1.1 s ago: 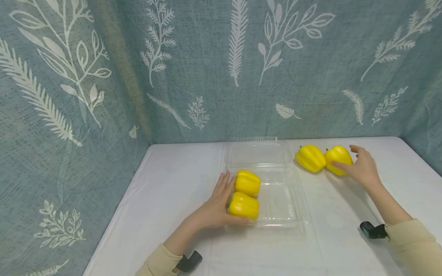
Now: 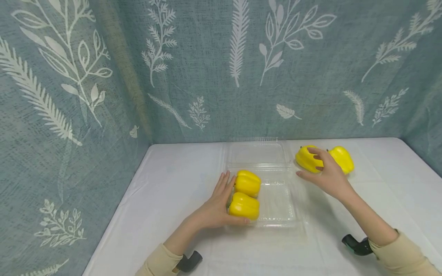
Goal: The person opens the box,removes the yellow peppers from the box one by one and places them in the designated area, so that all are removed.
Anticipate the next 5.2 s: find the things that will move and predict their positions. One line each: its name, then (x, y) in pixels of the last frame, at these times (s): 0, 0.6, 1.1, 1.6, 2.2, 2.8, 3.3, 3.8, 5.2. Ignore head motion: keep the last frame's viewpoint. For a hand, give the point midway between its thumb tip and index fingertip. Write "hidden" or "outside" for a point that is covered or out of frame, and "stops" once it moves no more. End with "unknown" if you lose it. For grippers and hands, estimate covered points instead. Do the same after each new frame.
yellow bell pepper: (247, 183) (247, 183) (247, 183) (247, 183) (247, 184) (248, 184) (254, 186) (261, 187) (270, 189)
right hand: (291, 159) (268, 170) (253, 177) (243, 180) (238, 182) (237, 183) (243, 184) (250, 187) (259, 188)

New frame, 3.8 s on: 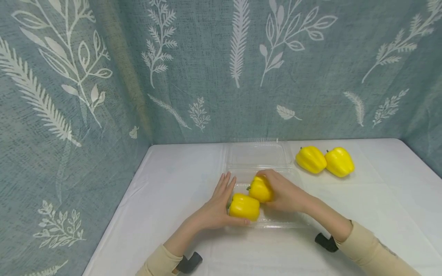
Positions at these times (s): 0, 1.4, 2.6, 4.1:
yellow bell pepper: (262, 189) (271, 190) (304, 175) (352, 173)
right hand: (251, 188) (259, 189) (294, 170) (342, 167)

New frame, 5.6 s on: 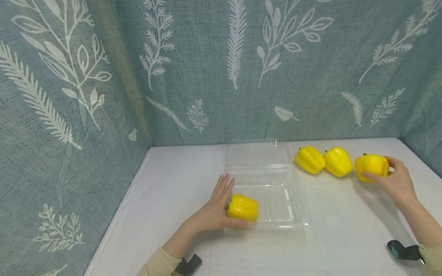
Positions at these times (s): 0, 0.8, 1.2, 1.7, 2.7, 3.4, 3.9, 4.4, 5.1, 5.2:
right hand: (363, 163) (358, 162) (355, 162) (355, 163) (360, 162) (334, 159) (308, 163) (286, 171) (261, 184) (259, 186)

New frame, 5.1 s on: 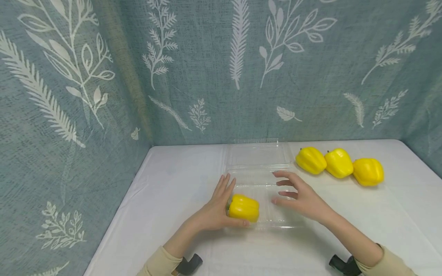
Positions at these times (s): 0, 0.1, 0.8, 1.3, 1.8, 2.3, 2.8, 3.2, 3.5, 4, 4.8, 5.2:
yellow bell pepper: (244, 209) (244, 209) (244, 209) (244, 209) (244, 207) (245, 207) (246, 207) (249, 208) (252, 208) (256, 207) (272, 199) (289, 191)
right hand: (263, 185) (260, 186) (244, 197) (238, 202) (235, 203) (235, 206) (237, 205) (239, 206) (242, 206) (246, 203) (262, 194) (280, 185)

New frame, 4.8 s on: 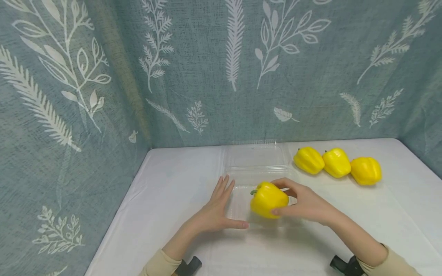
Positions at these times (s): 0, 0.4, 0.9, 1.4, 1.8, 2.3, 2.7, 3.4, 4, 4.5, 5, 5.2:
yellow bell pepper: (270, 200) (287, 192) (305, 187) (320, 186) (332, 187) (347, 187) (361, 186) (385, 180) (403, 178) (406, 177) (400, 177) (398, 178)
right hand: (261, 195) (278, 186) (300, 180) (312, 179) (323, 181) (342, 182) (354, 182) (377, 177) (397, 176) (400, 176) (397, 178) (395, 178)

